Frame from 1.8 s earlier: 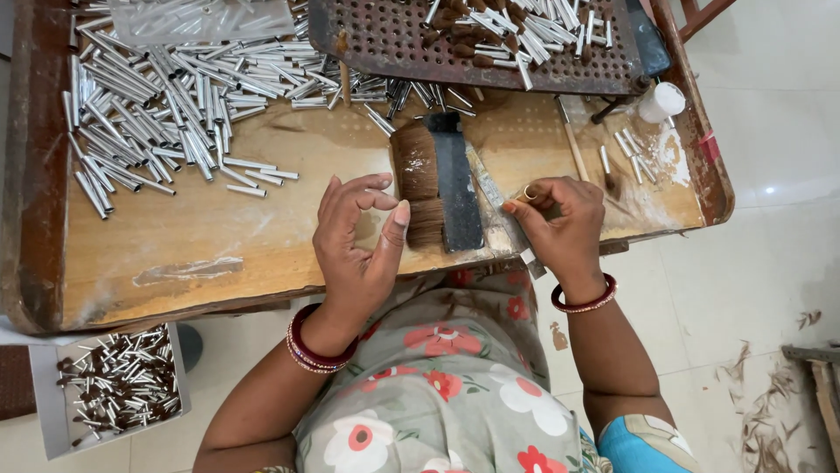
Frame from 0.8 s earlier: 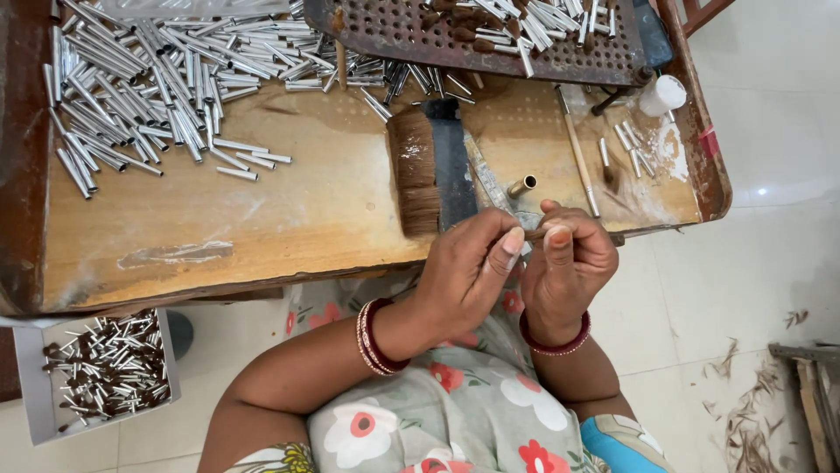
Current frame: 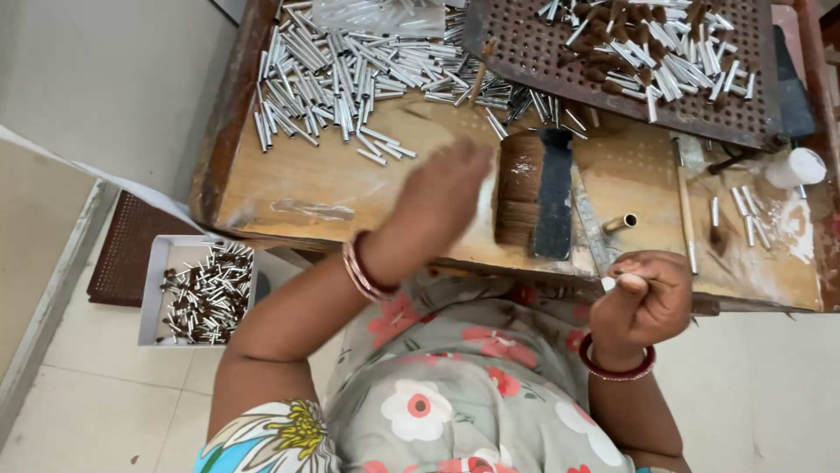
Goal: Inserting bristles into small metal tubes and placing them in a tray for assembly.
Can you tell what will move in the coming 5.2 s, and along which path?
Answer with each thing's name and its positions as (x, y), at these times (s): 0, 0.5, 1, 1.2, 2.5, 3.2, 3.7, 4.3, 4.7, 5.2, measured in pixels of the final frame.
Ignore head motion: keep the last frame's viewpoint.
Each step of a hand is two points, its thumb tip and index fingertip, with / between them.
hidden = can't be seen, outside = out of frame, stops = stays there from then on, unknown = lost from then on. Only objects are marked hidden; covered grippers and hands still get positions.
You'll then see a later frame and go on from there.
thin wooden-handled rod: (684, 206) (684, 206) (684, 206) (684, 206) (684, 206) (684, 206) (627, 257) (585, 265) (666, 200) (666, 200)
tuft of brown bristles: (617, 273) (621, 268) (611, 280) (606, 285) (608, 271) (578, 266) (534, 228) (503, 206) (575, 279) (578, 288)
small silver tube: hidden hidden (593, 308) (587, 279) (584, 266) (561, 253) (520, 211) (520, 221) (583, 292) (580, 309)
left hand: (490, 193)/(493, 178) (395, 115)/(403, 91) (587, 306)/(596, 301) (568, 276)/(579, 260) (580, 269)/(581, 259) (565, 264)/(569, 257) (514, 213)/(522, 206) (523, 226)/(524, 227) (582, 294)/(592, 283) (566, 272)/(574, 281)
right hand: (623, 269)/(627, 268) (633, 270)/(640, 261) (641, 279)/(634, 273) (642, 286)/(629, 275) (611, 290)/(625, 249) (609, 264)/(618, 249) (658, 268)/(668, 265) (613, 280)/(626, 273) (591, 303)/(604, 282) (584, 320)/(597, 304)

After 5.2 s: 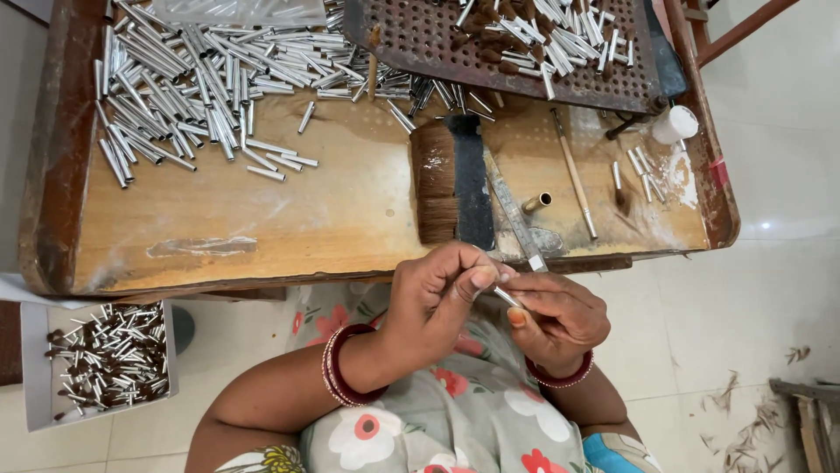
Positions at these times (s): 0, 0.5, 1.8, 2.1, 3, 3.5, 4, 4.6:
tuft of brown bristles: (502, 275) (507, 281) (535, 294) (507, 258) (530, 183) stops
small silver tube: (507, 297) (512, 294) (532, 314) (514, 275) (520, 162) stops
tuft of brown bristles: hidden hidden hidden hidden hidden (433, 242) (441, 238) (503, 245)
left hand: (484, 269)/(495, 274) (505, 301)/(502, 299) (531, 307)/(529, 305) (509, 272)/(507, 255) (462, 244)/(416, 158) (404, 225)/(377, 179) (437, 249)/(432, 231) (502, 249)/(491, 254)
right hand: (511, 310)/(522, 290) (504, 312)/(518, 305) (545, 316)/(560, 313) (515, 286)/(522, 265) (539, 238)/(501, 155) (441, 235)/(442, 229) (455, 230)/(461, 233) (496, 256)/(508, 245)

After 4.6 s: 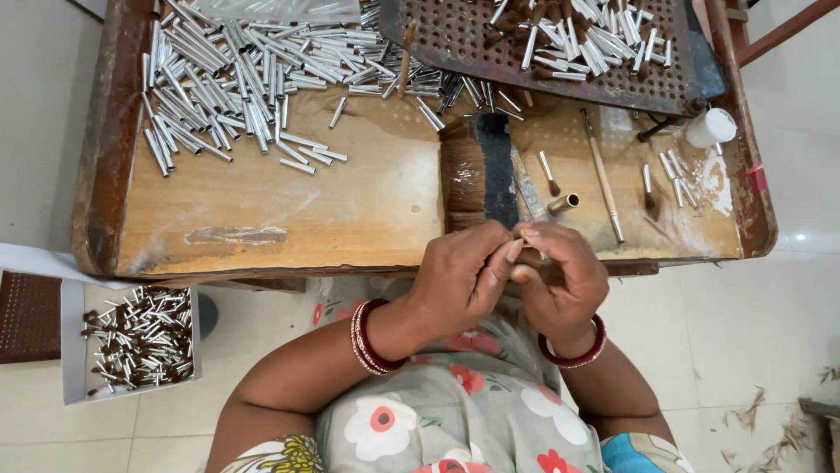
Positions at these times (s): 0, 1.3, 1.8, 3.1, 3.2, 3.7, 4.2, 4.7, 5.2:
tuft of brown bristles: (521, 246) hidden (568, 201) (567, 202) (569, 206) (576, 236) (564, 256) (541, 256) (522, 260)
left hand: (519, 249)/(509, 254) (533, 205)/(548, 140) (436, 180)/(422, 189) (431, 191)/(420, 198) (433, 193)/(422, 199) (526, 230)/(520, 203) (542, 251)/(536, 256) (511, 246)/(508, 252) (510, 256)/(507, 261)
right hand: (513, 256)/(525, 246) (544, 242)/(582, 184) (546, 208)/(567, 198) (548, 214)/(570, 205) (559, 208)/(577, 195) (603, 233)/(593, 228) (585, 268)/(577, 251) (545, 269)/(561, 242) (511, 262)/(519, 257)

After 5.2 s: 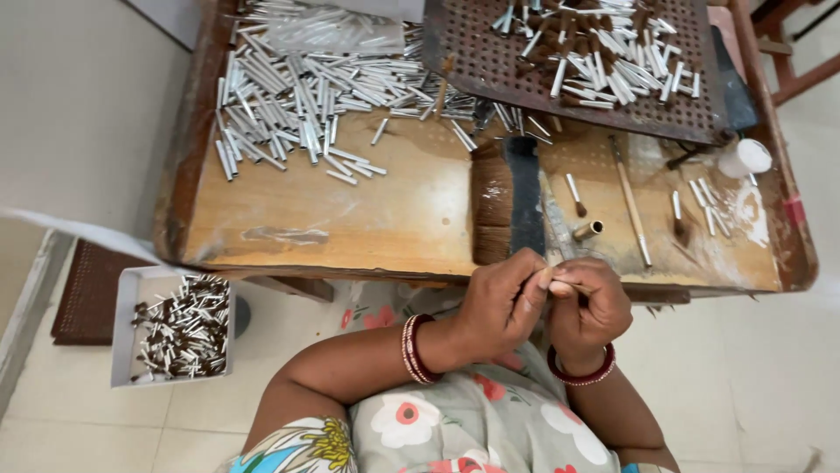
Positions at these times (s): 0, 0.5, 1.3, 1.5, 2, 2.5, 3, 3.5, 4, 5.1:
thin wooden-handled rod: (631, 204) (631, 204) (631, 204) (631, 204) (631, 204) (631, 204) (631, 204) (627, 183) (549, 267) (615, 209)
tuft of brown bristles: (556, 276) (584, 267) (577, 288) (578, 288) (580, 280) (581, 292) (561, 283) (507, 241) (501, 231) (540, 278)
small silver tube: hidden hidden (566, 285) (566, 285) (554, 276) (560, 280) (545, 270) (492, 227) (483, 219) (552, 293)
left hand: (545, 271)/(541, 275) (373, 138)/(371, 120) (538, 291)/(559, 270) (537, 293)/(561, 276) (541, 287)/(554, 272) (552, 284)/(556, 271) (549, 281)/(547, 267) (495, 234)/(495, 229) (482, 225)/(485, 217) (537, 274)/(540, 268)
right hand: (545, 278)/(553, 274) (596, 272)/(600, 264) (605, 290)/(591, 283) (588, 288)/(588, 283) (563, 313)/(585, 274) (576, 358)/(596, 257) (561, 301)/(567, 274) (629, 209)/(643, 209) (576, 289)/(583, 279) (550, 307)/(559, 292)

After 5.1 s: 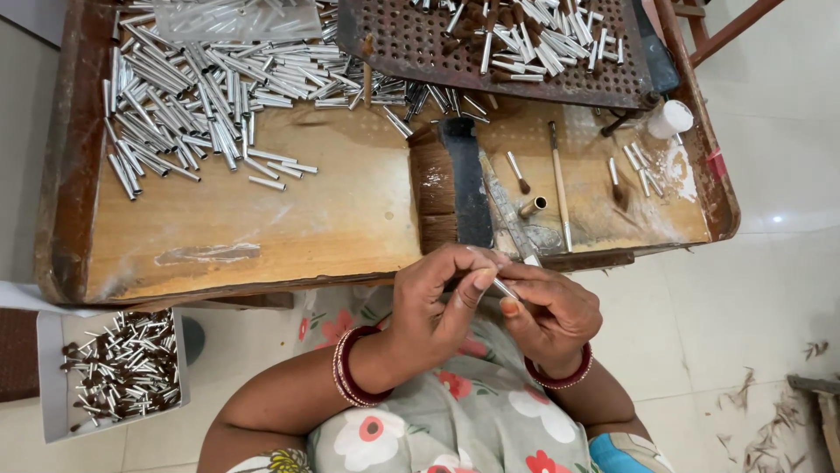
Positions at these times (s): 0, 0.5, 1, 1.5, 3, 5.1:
tuft of brown bristles: (491, 273) (481, 277) (507, 276) (544, 287) hidden hidden
small silver tube: (504, 288) (496, 298) (514, 294) (554, 308) hidden hidden
left hand: (485, 272)/(489, 264) (474, 263)/(475, 275) (509, 298)/(502, 295) (516, 333)/(513, 307) (409, 196)/(401, 172) unknown
right hand: (504, 301)/(512, 283) (497, 309)/(511, 297) (501, 325)/(515, 316) (556, 309)/(563, 303) (551, 82)/(594, 24) (563, 207)/(579, 213)

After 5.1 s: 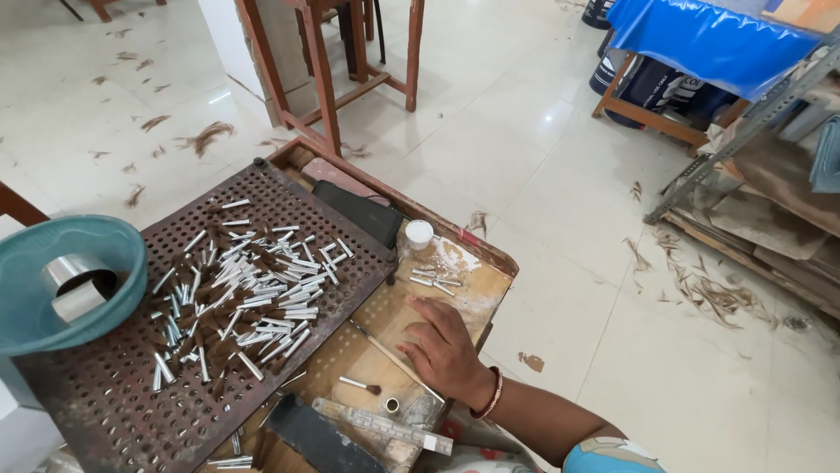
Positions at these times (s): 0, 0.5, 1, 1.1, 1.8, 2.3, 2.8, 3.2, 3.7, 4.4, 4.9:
silver tube with bristle tip: hidden hidden hidden hidden (312, 300) (204, 386) (167, 427) (163, 447) hidden hidden hidden
silver tube with bristle tip: hidden hidden hidden hidden hidden hidden hidden hidden hidden (127, 415) (163, 420)
right hand: (398, 350)/(413, 341) (388, 370)/(393, 332) (400, 353)/(400, 324) (396, 343)/(395, 313) (307, 305)/(309, 295) (211, 372)/(200, 362) (176, 419)/(164, 410) (157, 443)/(166, 414) (200, 368)/(167, 381) (150, 397)/(103, 422) (169, 401)/(156, 399)

